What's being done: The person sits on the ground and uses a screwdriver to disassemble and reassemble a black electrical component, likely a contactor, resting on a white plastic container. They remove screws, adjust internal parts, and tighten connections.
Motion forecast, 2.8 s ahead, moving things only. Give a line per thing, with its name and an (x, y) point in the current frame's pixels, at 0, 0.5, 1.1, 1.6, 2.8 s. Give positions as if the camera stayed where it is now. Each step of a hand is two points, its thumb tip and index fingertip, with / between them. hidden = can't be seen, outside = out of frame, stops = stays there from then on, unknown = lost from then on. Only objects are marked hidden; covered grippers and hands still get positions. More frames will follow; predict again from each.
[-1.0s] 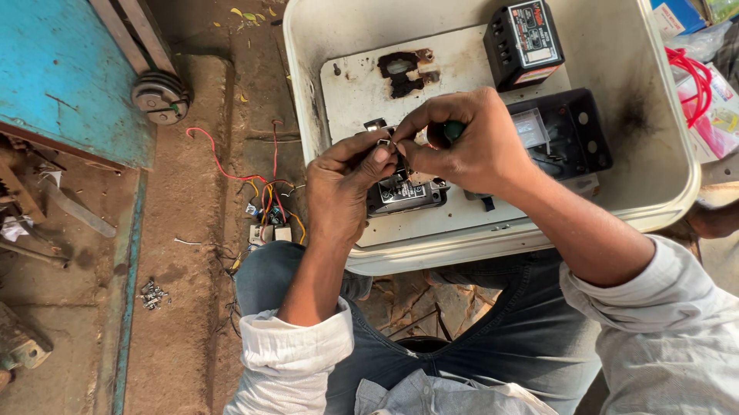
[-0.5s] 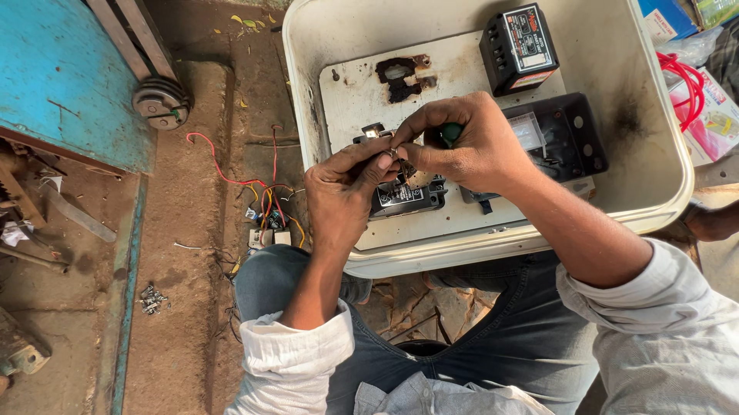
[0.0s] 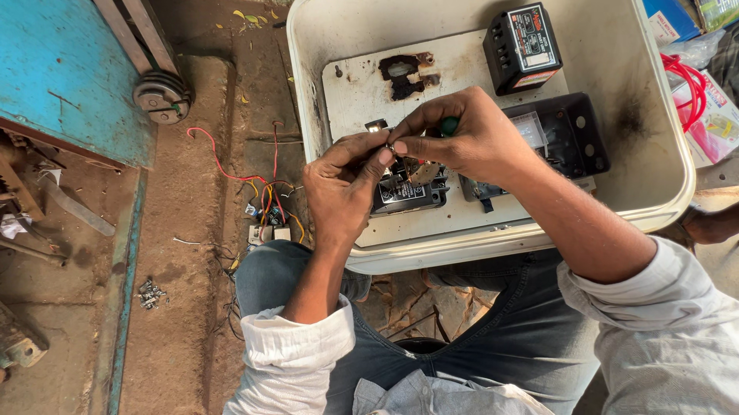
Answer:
green-handled screwdriver: (447, 127) (431, 123) (429, 79) (436, 77) (427, 79)
small metal contact piece with screw: (389, 145) (375, 141) (367, 129) stops
left hand: (390, 153)/(386, 135) (385, 150)/(375, 132) (367, 136)/(363, 121) stops
right hand: (398, 149)/(397, 141) (384, 144)/(387, 132) (440, 102)/(425, 78) (491, 34)/(478, 36) (481, 42)/(482, 54)

